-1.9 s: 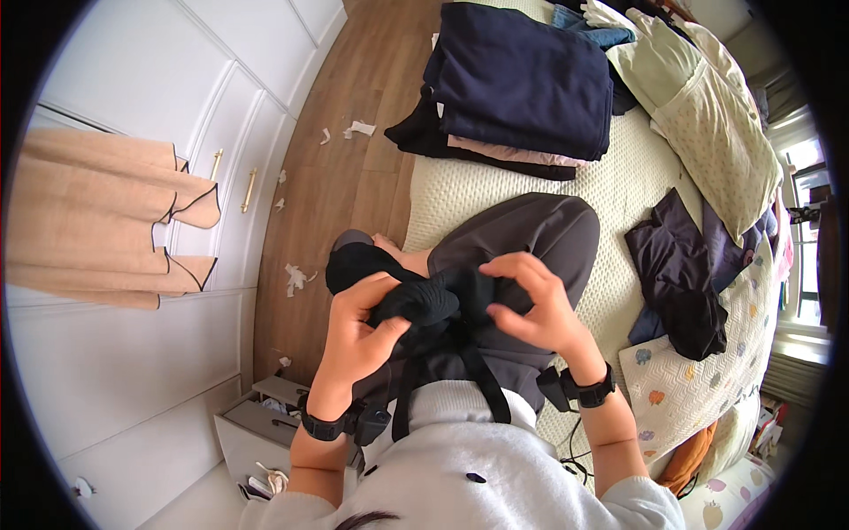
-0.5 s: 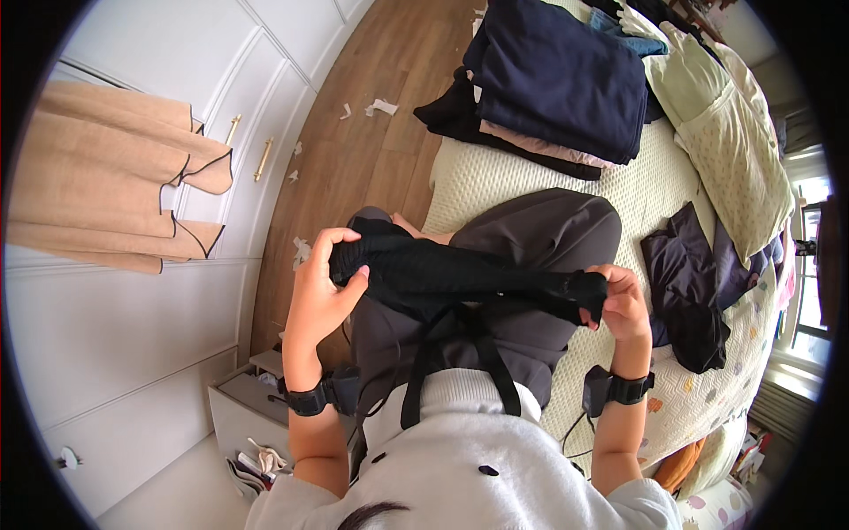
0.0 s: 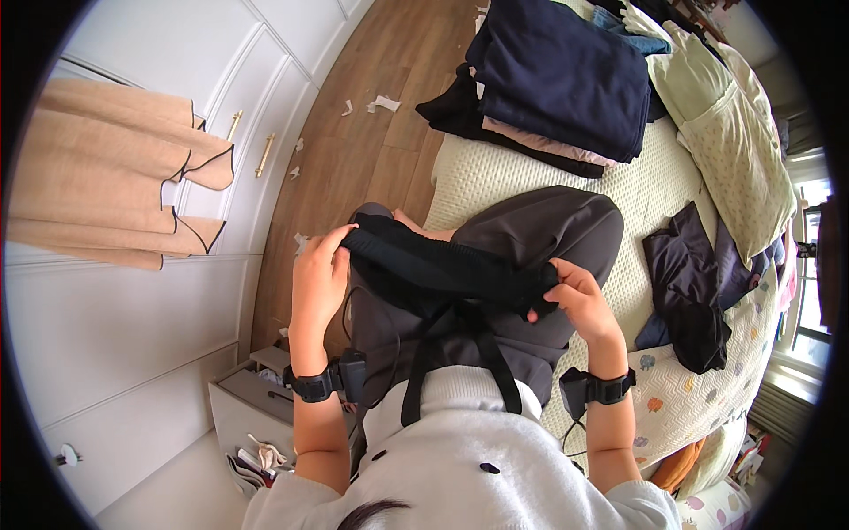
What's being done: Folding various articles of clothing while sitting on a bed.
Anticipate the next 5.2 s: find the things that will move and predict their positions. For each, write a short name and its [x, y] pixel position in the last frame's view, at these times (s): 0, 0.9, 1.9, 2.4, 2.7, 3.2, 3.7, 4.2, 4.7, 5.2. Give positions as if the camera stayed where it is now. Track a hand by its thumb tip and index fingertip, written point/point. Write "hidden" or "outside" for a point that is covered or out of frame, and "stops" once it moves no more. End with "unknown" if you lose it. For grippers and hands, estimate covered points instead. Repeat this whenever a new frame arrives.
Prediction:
black ribbed knit top: [444, 272] [464, 81] [547, 28] outside [490, 362] [478, 353] [468, 245] [469, 246] [476, 245] [467, 259]
left hand: [342, 249]/[349, 224] [156, 34]/outside unknown
right hand: [546, 297]/[536, 289] [765, 73]/[750, 52] unknown

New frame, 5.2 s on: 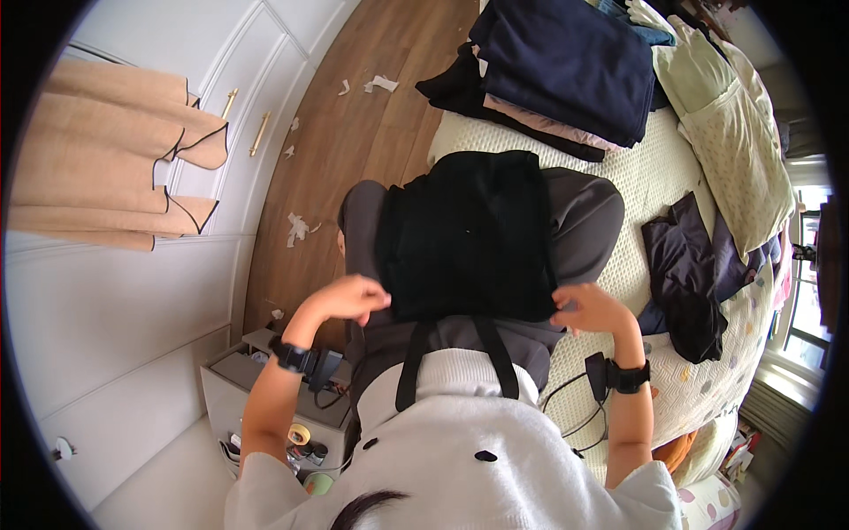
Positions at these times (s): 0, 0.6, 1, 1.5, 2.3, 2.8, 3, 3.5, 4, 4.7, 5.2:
black ribbed knit top: [467, 238] [472, 235] [468, 235] [465, 229] [477, 235] [494, 247] [491, 258] [502, 256] [506, 258] [492, 198] [448, 172]
left hand: [385, 302]/[381, 307] [411, 219]/[408, 217] [416, 269]/[418, 258] [455, 285]/[464, 280] [484, 289]/[486, 294] unknown
right hand: [563, 320]/[560, 311] [549, 227]/[554, 222] [543, 250]/[550, 237] [510, 258]/[517, 247] [540, 336]/[539, 330] [603, 450]/[595, 409] [582, 455]/[558, 426] [547, 460]/[517, 425] [541, 459]/[527, 423] [576, 209]/[599, 173] [497, 248]/[497, 218]

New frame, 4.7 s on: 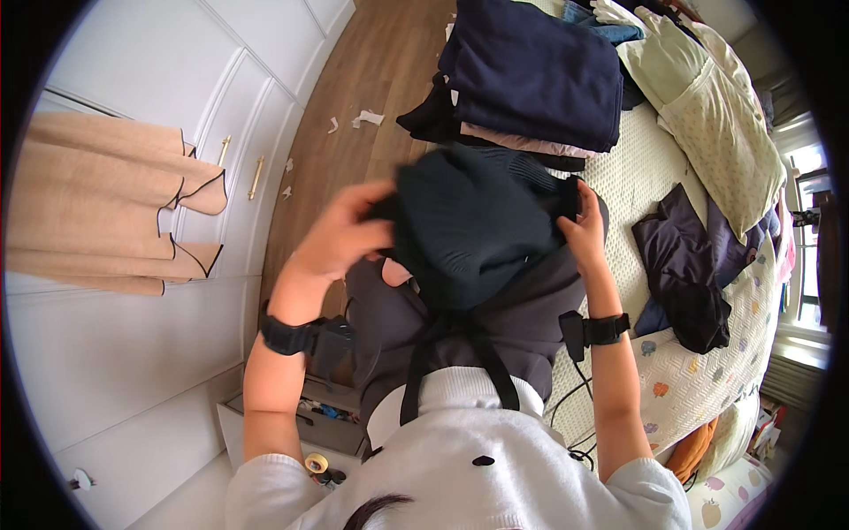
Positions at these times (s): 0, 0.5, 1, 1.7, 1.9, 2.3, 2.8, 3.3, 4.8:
black ribbed knit top: [475, 223] [425, 205] [282, 230] [429, 281] [452, 301] [472, 290] [477, 265] [430, 263] [430, 183]
left hand: [391, 234]/[410, 195] [396, 196]/[404, 170] [243, 276]/[208, 230] [227, 314]/[221, 302] [322, 310]/[317, 299] [366, 306]/[372, 277] [294, 238]/[299, 231] [447, 345]/[453, 290] [240, 180]/[226, 189]
right hand: [559, 221]/[578, 182] [480, 269]/[477, 242] [421, 296]/[409, 273] [631, 287]/[638, 283] [608, 307]/[611, 304] [660, 279]/[664, 270] [729, 288]/[715, 271] [471, 319]/[468, 305] [625, 120]/[624, 122]

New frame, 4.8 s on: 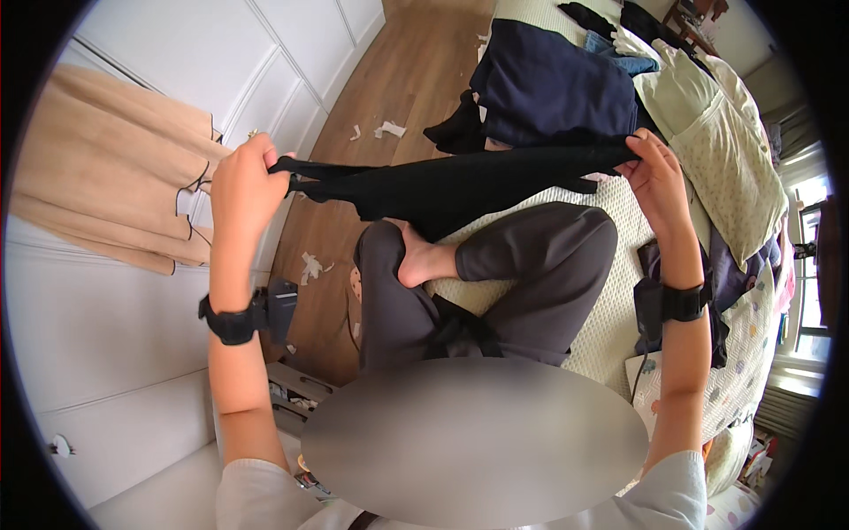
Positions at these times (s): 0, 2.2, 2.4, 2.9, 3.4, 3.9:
black ribbed knit top: [458, 185] [535, 83] [499, 307] [494, 281] [478, 246] [478, 242]

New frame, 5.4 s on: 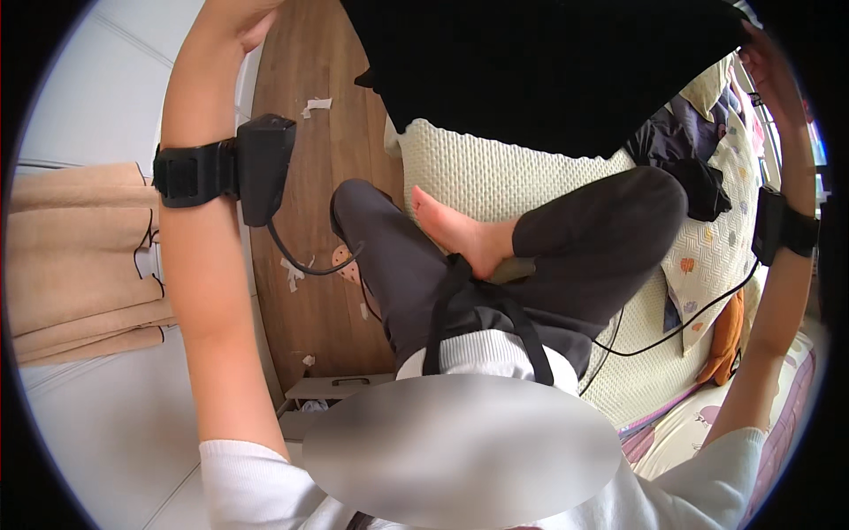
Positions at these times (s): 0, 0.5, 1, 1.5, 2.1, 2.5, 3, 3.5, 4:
black ribbed knit top: [531, 73] [506, 23] [521, 71] [528, 103] [538, 19] [517, 165] [518, 156] [495, 136] [474, 134]
left hand: outside outside outside [399, 61]/[393, 42] outside [425, 235]/[430, 226] [432, 185]/[430, 178] [446, 160]/[441, 137] [436, 161]/[431, 141]

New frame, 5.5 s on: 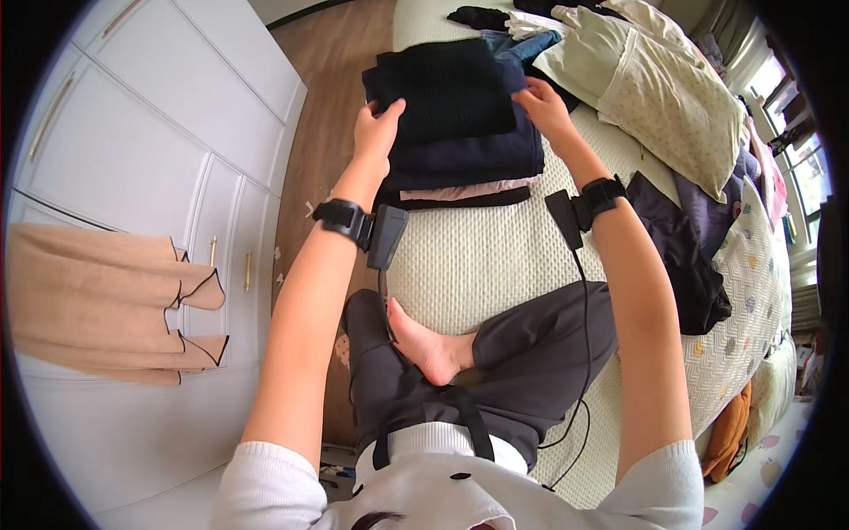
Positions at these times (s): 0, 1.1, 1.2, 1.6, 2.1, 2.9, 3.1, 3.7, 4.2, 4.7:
black ribbed knit top: [444, 93] [458, 93] [458, 93] [458, 93] [441, 71] [446, 61] [458, 79] [457, 104] [472, 109] [482, 119]
stack of folded clothes with navy top layer: [462, 148] [462, 148] [462, 148] [480, 129] [474, 134] [474, 117] [483, 130] [484, 150] [488, 161] [489, 168]
left hand: [401, 103]/[383, 104] [449, 101]/[440, 70] [452, 104]/[444, 72] [478, 193]/[501, 145] [439, 128]/[450, 103] [430, 113]/[437, 88] [434, 153]/[444, 120] [437, 186]/[453, 150] [481, 155]/[477, 114] [478, 140]/[486, 95]
right hand: [514, 94]/[519, 83] [541, 172]/[543, 165] [527, 207]/[523, 203] [481, 188]/[473, 194] [470, 195]/[470, 206] [470, 148]/[470, 156] [474, 175]/[475, 178] [472, 196]/[470, 195] [478, 209]/[481, 200] [471, 219]/[471, 209]

